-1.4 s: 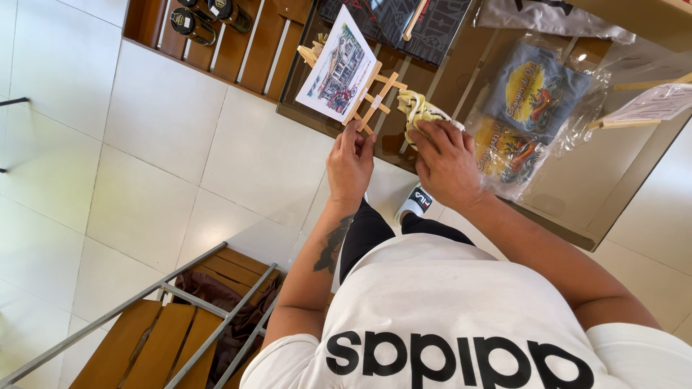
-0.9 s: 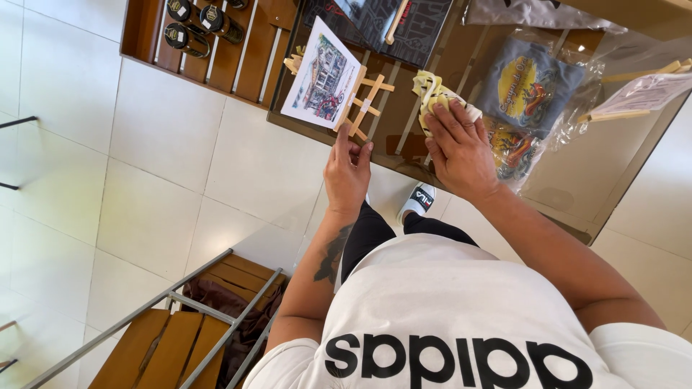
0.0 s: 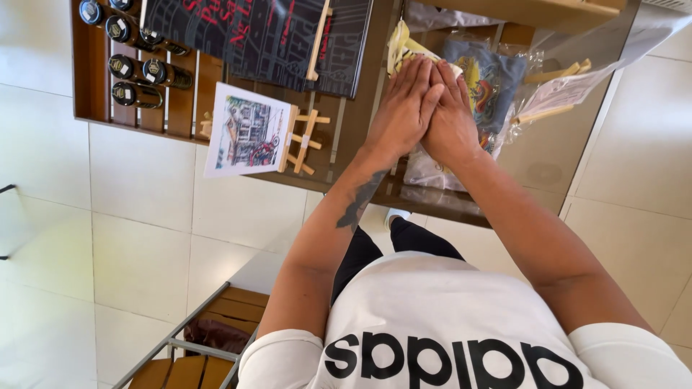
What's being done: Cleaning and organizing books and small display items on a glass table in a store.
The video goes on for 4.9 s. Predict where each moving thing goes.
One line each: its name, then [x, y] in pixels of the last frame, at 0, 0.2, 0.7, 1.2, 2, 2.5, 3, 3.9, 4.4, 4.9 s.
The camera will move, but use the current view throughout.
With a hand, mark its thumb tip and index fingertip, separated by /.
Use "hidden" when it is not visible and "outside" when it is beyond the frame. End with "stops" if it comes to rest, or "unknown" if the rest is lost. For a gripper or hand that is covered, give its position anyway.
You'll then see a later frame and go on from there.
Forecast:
yellow cleaning cloth: [413, 56] [412, 34] [408, 65] [396, 140] [557, 253] [565, 246] [495, 213] [415, 168] [396, 150] [400, 209]
small easel with text card: [560, 94] [560, 94] [560, 94] [560, 94] [560, 94] [545, 144] [436, 165] [355, 170] [343, 178] [330, 214]
left hand: [438, 93]/[427, 62] [435, 64]/[423, 39] [430, 105]/[419, 75] [420, 176]/[408, 146] [540, 201]/[535, 187] [542, 193]/[530, 191] [444, 206]/[431, 209] [372, 195]/[365, 197] [363, 198]/[353, 196] [424, 233]/[414, 221]
right hand: [418, 109]/[423, 71] [416, 87]/[420, 50] [413, 119]/[416, 81] [406, 180]/[400, 152] [562, 276]/[554, 260] [571, 268]/[562, 253] [509, 235]/[498, 220] [429, 186]/[417, 173] [418, 175]/[406, 156] [428, 231]/[415, 218]

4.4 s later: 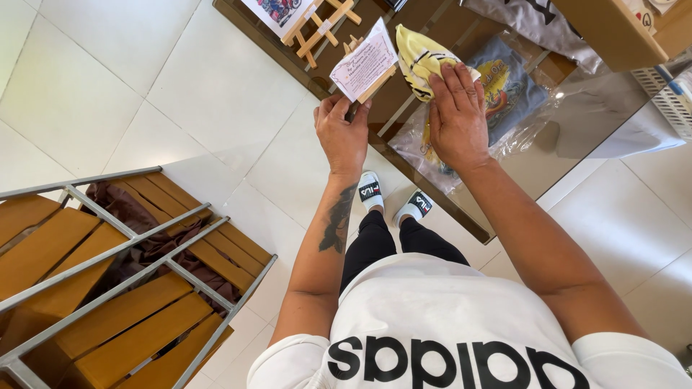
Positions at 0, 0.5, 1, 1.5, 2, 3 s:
yellow cleaning cloth: [428, 65] [401, 127] [452, 134] [450, 96] [458, 80] [557, 170]
small easel with text card: [364, 65] [347, 74] [347, 74] [342, 79] [337, 101] [337, 101]
left hand: [367, 104]/[358, 97] [414, 157]/[413, 137] [345, 119]/[309, 109] [358, 123]/[326, 110] [486, 120]/[469, 80] [570, 217]/[560, 173]
right hand: [433, 103]/[434, 76] [411, 165]/[406, 148] [456, 170]/[452, 149] [449, 132]/[448, 109] [454, 138]/[459, 98] [533, 223]/[556, 190]

